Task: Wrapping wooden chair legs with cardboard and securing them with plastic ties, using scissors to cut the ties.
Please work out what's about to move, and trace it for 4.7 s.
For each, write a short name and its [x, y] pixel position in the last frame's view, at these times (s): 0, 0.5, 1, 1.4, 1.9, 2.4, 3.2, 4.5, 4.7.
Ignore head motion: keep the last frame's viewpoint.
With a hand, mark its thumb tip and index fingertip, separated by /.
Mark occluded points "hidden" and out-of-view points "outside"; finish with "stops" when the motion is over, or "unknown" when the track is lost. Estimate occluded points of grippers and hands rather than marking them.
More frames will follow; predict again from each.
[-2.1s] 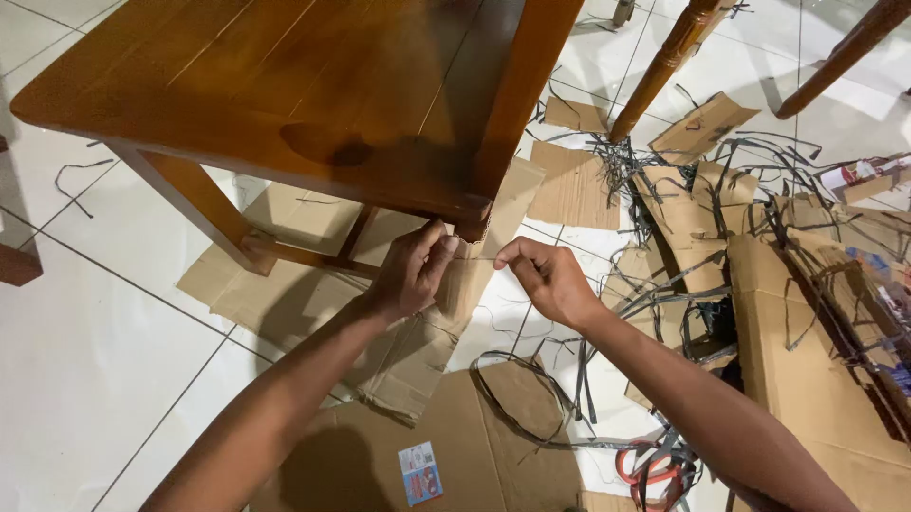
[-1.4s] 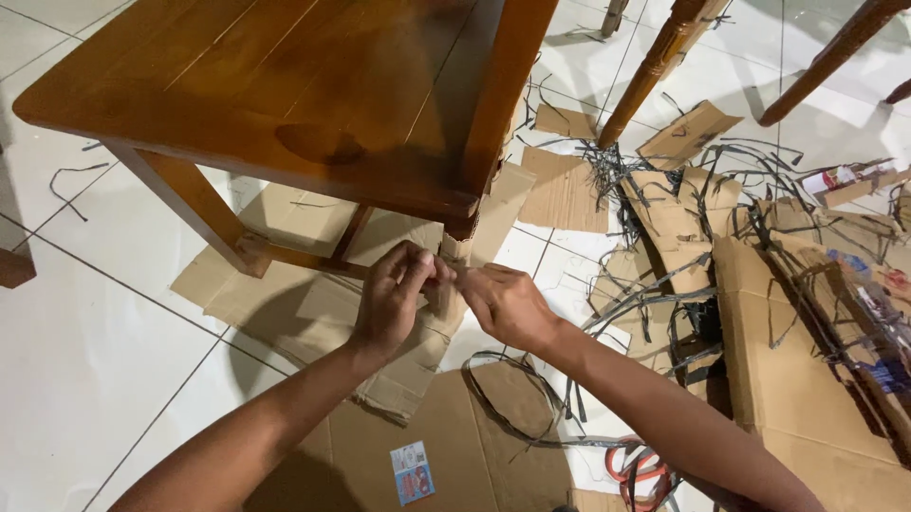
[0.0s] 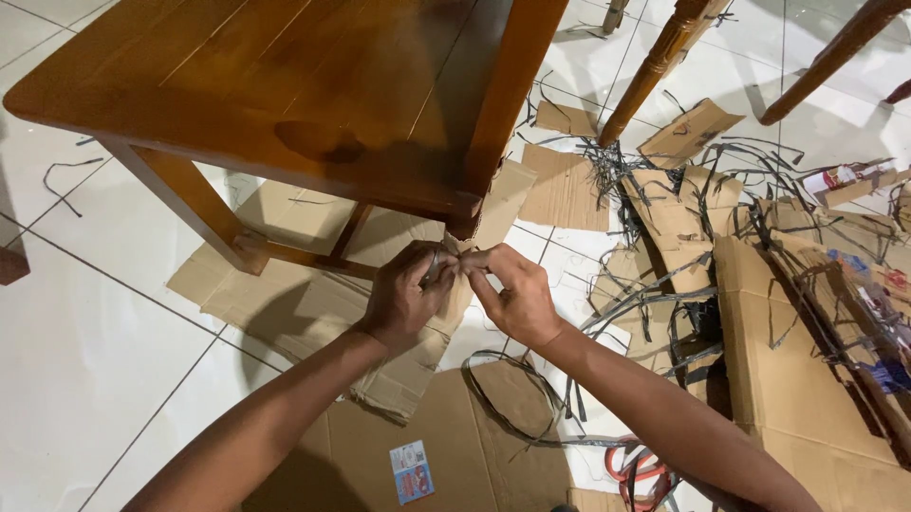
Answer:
left hand: [454, 263]/[456, 263] [449, 262]/[449, 260] [454, 272]/[453, 273] [453, 271]/[459, 267] [454, 273]/[449, 276] [430, 257]/[427, 267] [436, 246]/[436, 238] [449, 250]/[437, 260] [447, 246]/[433, 260]
right hand: [469, 266]/[463, 269] [465, 280]/[459, 278] [467, 268]/[465, 275] [467, 274]/[465, 280] [464, 275]/[463, 277] [493, 263]/[489, 263] [499, 270]/[480, 260] [475, 265]/[504, 271] [479, 261]/[507, 266]

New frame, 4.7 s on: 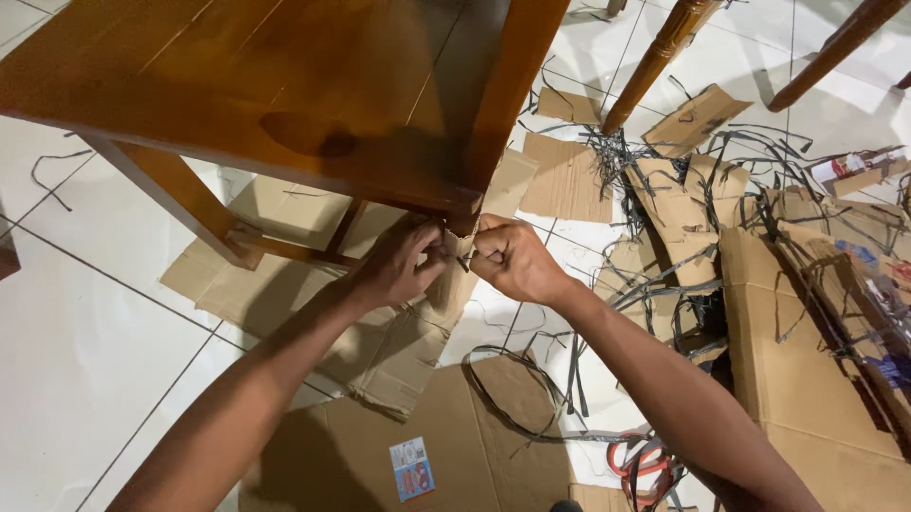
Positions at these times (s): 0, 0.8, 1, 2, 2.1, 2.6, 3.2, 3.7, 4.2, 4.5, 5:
dark plastic tie: hidden hidden hidden hidden hidden hidden hidden [539, 363] [545, 336] [510, 308] [443, 297]
left hand: [446, 244]/[431, 257] [429, 285]/[426, 258] [451, 293]/[447, 259] [469, 284]/[464, 259] [464, 283]/[461, 271] [472, 277]/[462, 265] [493, 274]/[464, 266] [470, 288]/[448, 268] [429, 294]/[411, 285] [453, 338]/[451, 325] [432, 309]/[430, 286]
right hand: [479, 258]/[507, 263] [493, 297]/[488, 273] [460, 316]/[463, 282] [451, 300]/[456, 270] [452, 312]/[455, 290] [451, 304]/[460, 298] [469, 315]/[480, 294] [536, 387]/[529, 377] [549, 343]/[542, 336] [521, 322]/[514, 313] [436, 290]/[449, 262]

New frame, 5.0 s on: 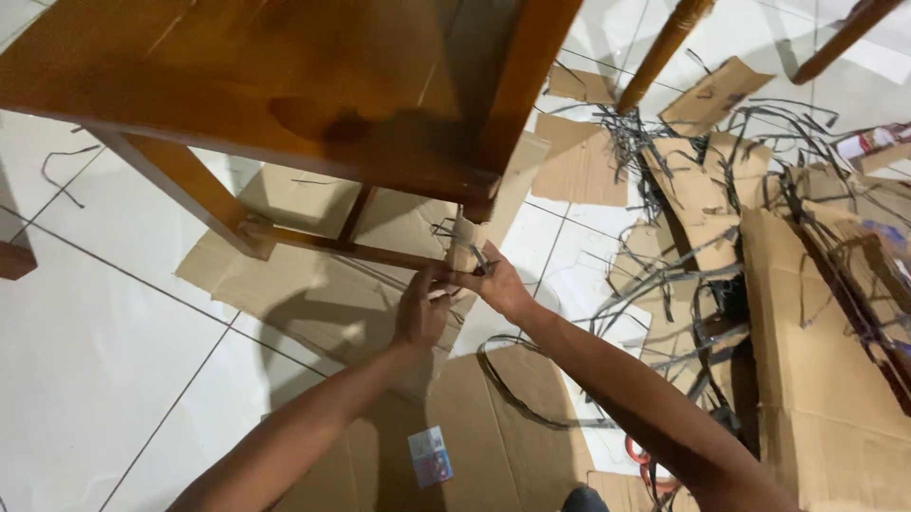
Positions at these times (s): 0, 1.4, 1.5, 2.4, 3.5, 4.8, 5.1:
dark plastic tie: [458, 283] [461, 282] [462, 282] [471, 284] [470, 300] [465, 276] [465, 276]
left hand: [447, 295]/[445, 273] [455, 282]/[452, 277] [456, 283]/[454, 279] [466, 282]/[460, 285] [474, 295]/[472, 292] [455, 277]/[449, 282] [456, 277]/[450, 280]
right hand: [451, 276]/[463, 247] [467, 282]/[482, 265] [472, 281]/[482, 266] [479, 290]/[478, 294] [476, 311]/[475, 320] [484, 280]/[485, 283] [484, 283]/[486, 285]

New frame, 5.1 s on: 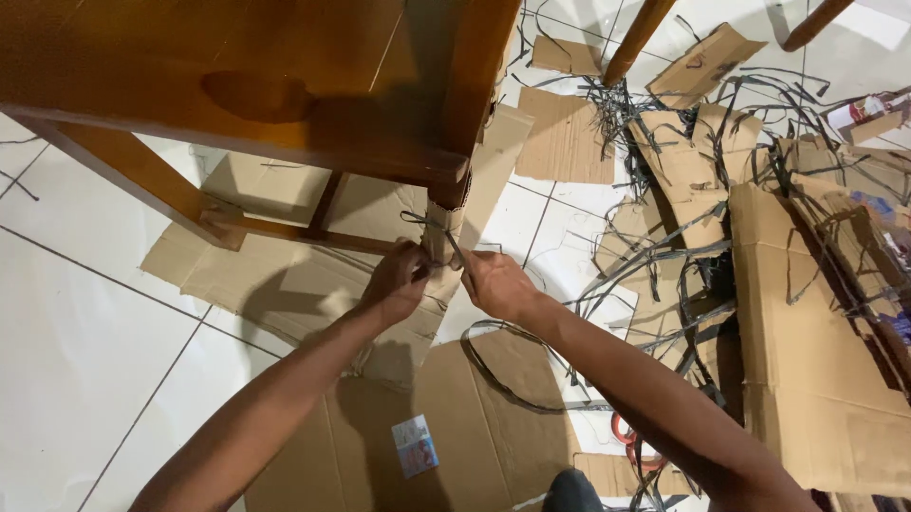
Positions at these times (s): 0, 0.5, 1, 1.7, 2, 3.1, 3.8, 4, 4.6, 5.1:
left hand: [435, 266]/[429, 269] [433, 267]/[430, 266] [443, 287]/[441, 291] [442, 286]/[441, 291] [441, 280]/[439, 278] [441, 290]/[435, 272] [418, 270]/[417, 267] [422, 266]/[423, 260] [426, 259]/[425, 260] [425, 285]/[434, 279]
right hand: [464, 272]/[466, 274] [467, 273]/[467, 279] [465, 285]/[463, 290] [454, 282]/[462, 293] [452, 277]/[453, 280] [447, 277]/[449, 279] [461, 271]/[461, 270] [460, 279]/[456, 277] [462, 274]/[471, 277] [466, 275]/[470, 280]

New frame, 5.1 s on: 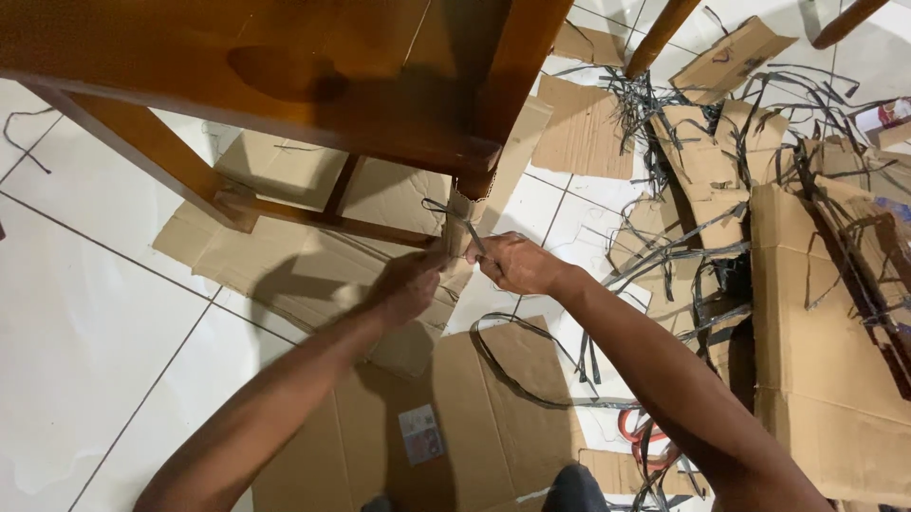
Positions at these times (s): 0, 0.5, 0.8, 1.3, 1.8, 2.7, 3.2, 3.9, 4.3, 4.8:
left hand: [438, 276]/[447, 269] [437, 279]/[453, 269] [431, 287]/[441, 282] [448, 284]/[452, 285] [445, 266]/[451, 257] [449, 259]/[450, 262] [449, 264]/[445, 263] stops
right hand: [482, 267]/[486, 272] [483, 263]/[492, 267] [485, 273]/[471, 267] [468, 275]/[479, 289] [459, 266]/[455, 271] [465, 262]/[461, 262] [461, 264]/[469, 277] [461, 266]/[462, 265] [460, 263]/[461, 270] [460, 265]/[466, 274]

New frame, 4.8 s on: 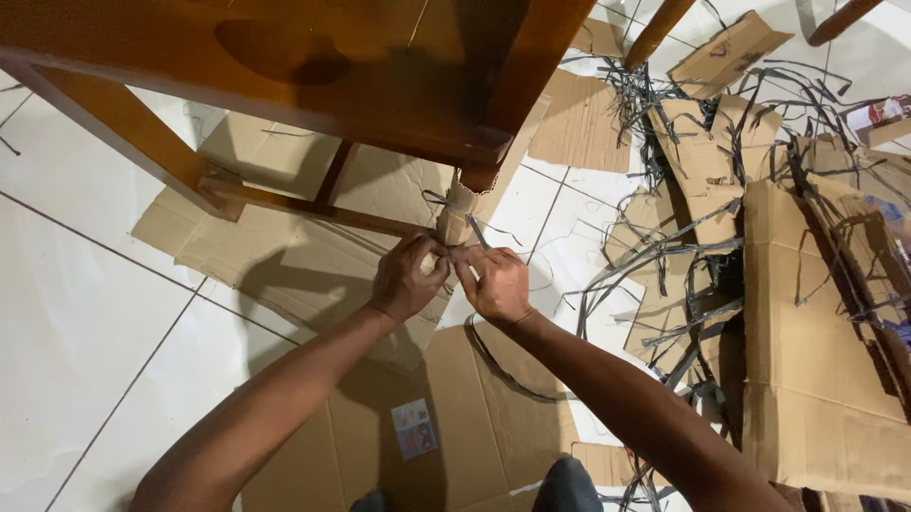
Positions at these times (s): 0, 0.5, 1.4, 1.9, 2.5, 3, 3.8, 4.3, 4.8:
right hand: [458, 258]/[465, 267] [450, 260]/[453, 262] [454, 264]/[450, 261] [454, 261]/[452, 257] [468, 263]/[469, 255] [479, 268]/[476, 260] [478, 275]/[469, 276] [480, 280]/[472, 279] [509, 278]/[497, 273]

